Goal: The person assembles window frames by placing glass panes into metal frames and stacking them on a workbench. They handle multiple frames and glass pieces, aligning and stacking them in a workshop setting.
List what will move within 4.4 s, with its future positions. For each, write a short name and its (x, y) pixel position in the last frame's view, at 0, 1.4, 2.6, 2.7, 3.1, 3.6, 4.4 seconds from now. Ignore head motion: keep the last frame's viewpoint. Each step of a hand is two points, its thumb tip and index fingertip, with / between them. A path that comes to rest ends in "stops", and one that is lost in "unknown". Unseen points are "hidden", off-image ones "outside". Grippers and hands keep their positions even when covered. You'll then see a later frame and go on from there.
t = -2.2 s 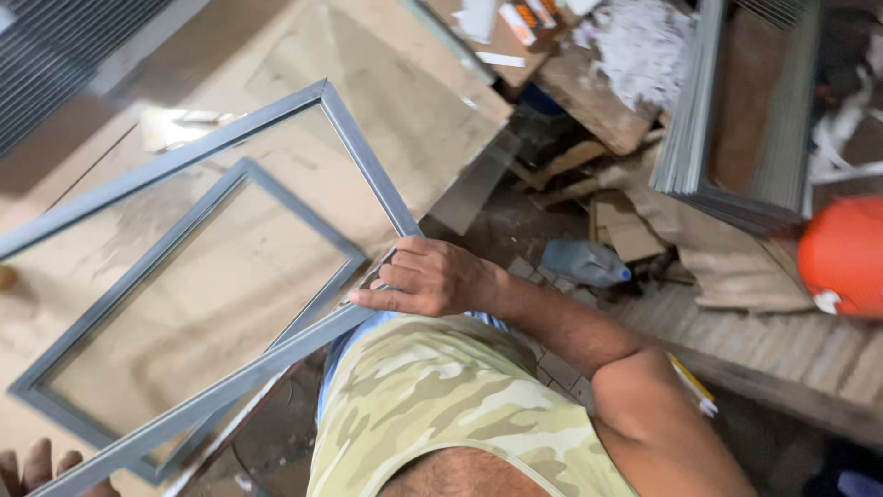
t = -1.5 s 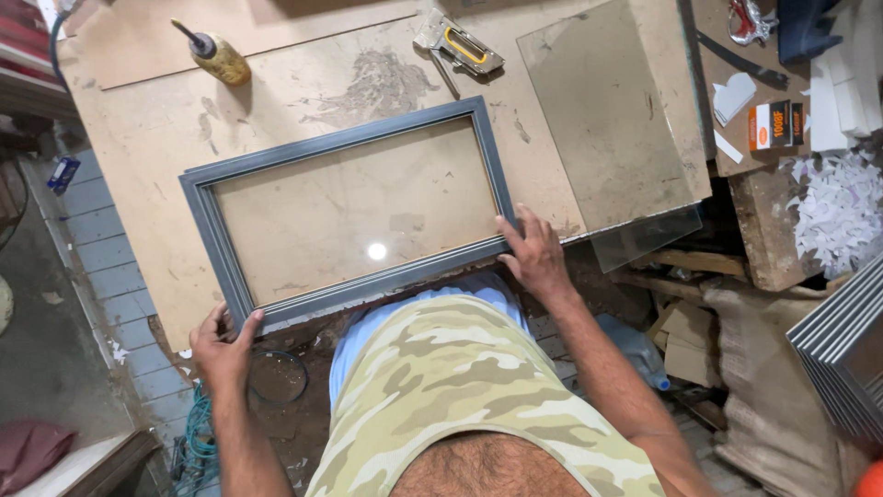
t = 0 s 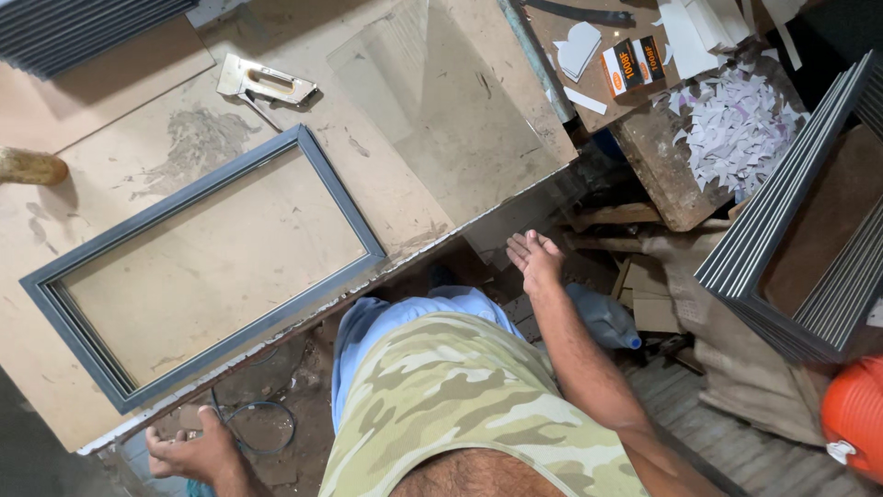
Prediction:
clear glass pane: (462, 145) (231, 299) (217, 266) (219, 264) (216, 259) (214, 258) (197, 259)
left hand: (206, 410)/(153, 430) (54, 367)/(35, 339) (126, 364)/(78, 352) (130, 362)/(79, 351) (128, 360)/(75, 349) (110, 390)/(101, 385) (75, 401)/(87, 386)
right hand: (532, 232)/(527, 232) (370, 228)/(379, 200) (338, 231)/(328, 206) (338, 232)/(329, 206) (335, 231)/(327, 203) (361, 248)/(364, 229) (364, 246)/(364, 228)

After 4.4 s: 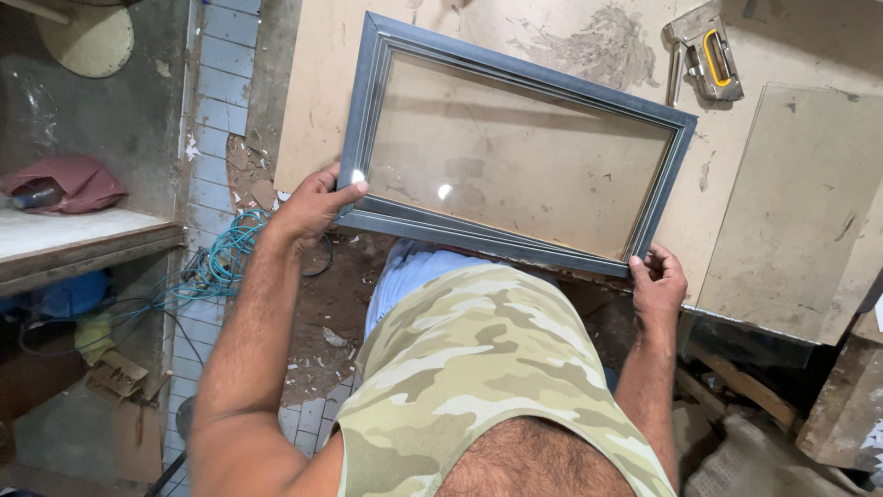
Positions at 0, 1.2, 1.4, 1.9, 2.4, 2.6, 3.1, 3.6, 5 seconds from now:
grey rectangular frame: (513, 146) (543, 211) (566, 213) (573, 209) (614, 222) (636, 226) (664, 228) (507, 151) (522, 139)
clear glass pane: (513, 146) (539, 201) (562, 200) (567, 195) (611, 209) (633, 217) (663, 223) (506, 150) (520, 139)
left hand: (365, 184)/(370, 174) (514, 365)/(515, 354) (493, 346)/(492, 327) (503, 350)/(501, 338) (621, 391)/(615, 391) (605, 305)/(602, 300) (495, 207)/(492, 191) (367, 193)/(351, 165) unknown
right hand: (634, 260)/(647, 246) (547, 363)/(546, 347) (592, 360)/(590, 345) (627, 368)/(624, 352) (658, 386)/(663, 367) (681, 392)/(693, 371) (730, 392)/(762, 369) (637, 255)/(662, 225) (711, 357)/(756, 359)

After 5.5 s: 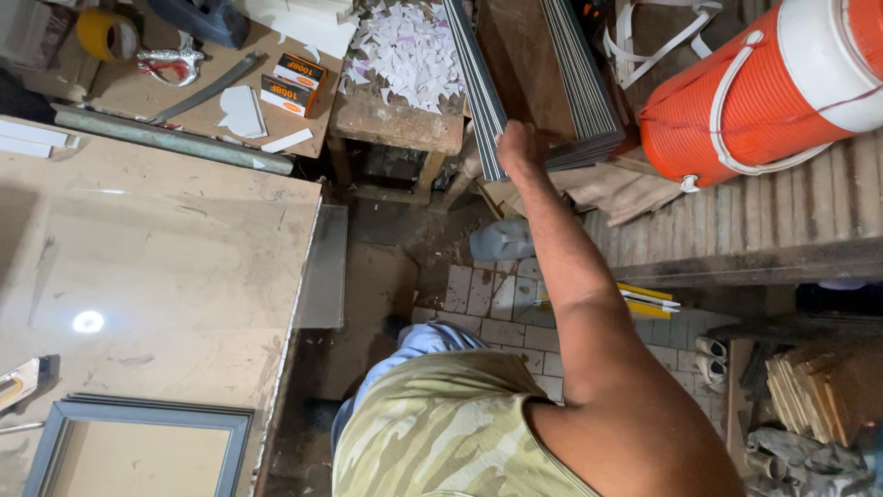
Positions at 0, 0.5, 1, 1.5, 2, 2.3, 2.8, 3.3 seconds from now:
grey rectangular frame: (531, 62) (466, 35) outside outside outside stops
clear glass pane: (186, 262) (186, 262) (186, 262) (186, 262) (186, 262) (186, 262) (208, 263) (216, 266)
right hand: (497, 135)/(511, 128) (470, 103)/(479, 83) outside outside (251, 432)/(236, 420) (249, 438)/(225, 410) (335, 284)/(346, 285) (354, 280)/(347, 282)

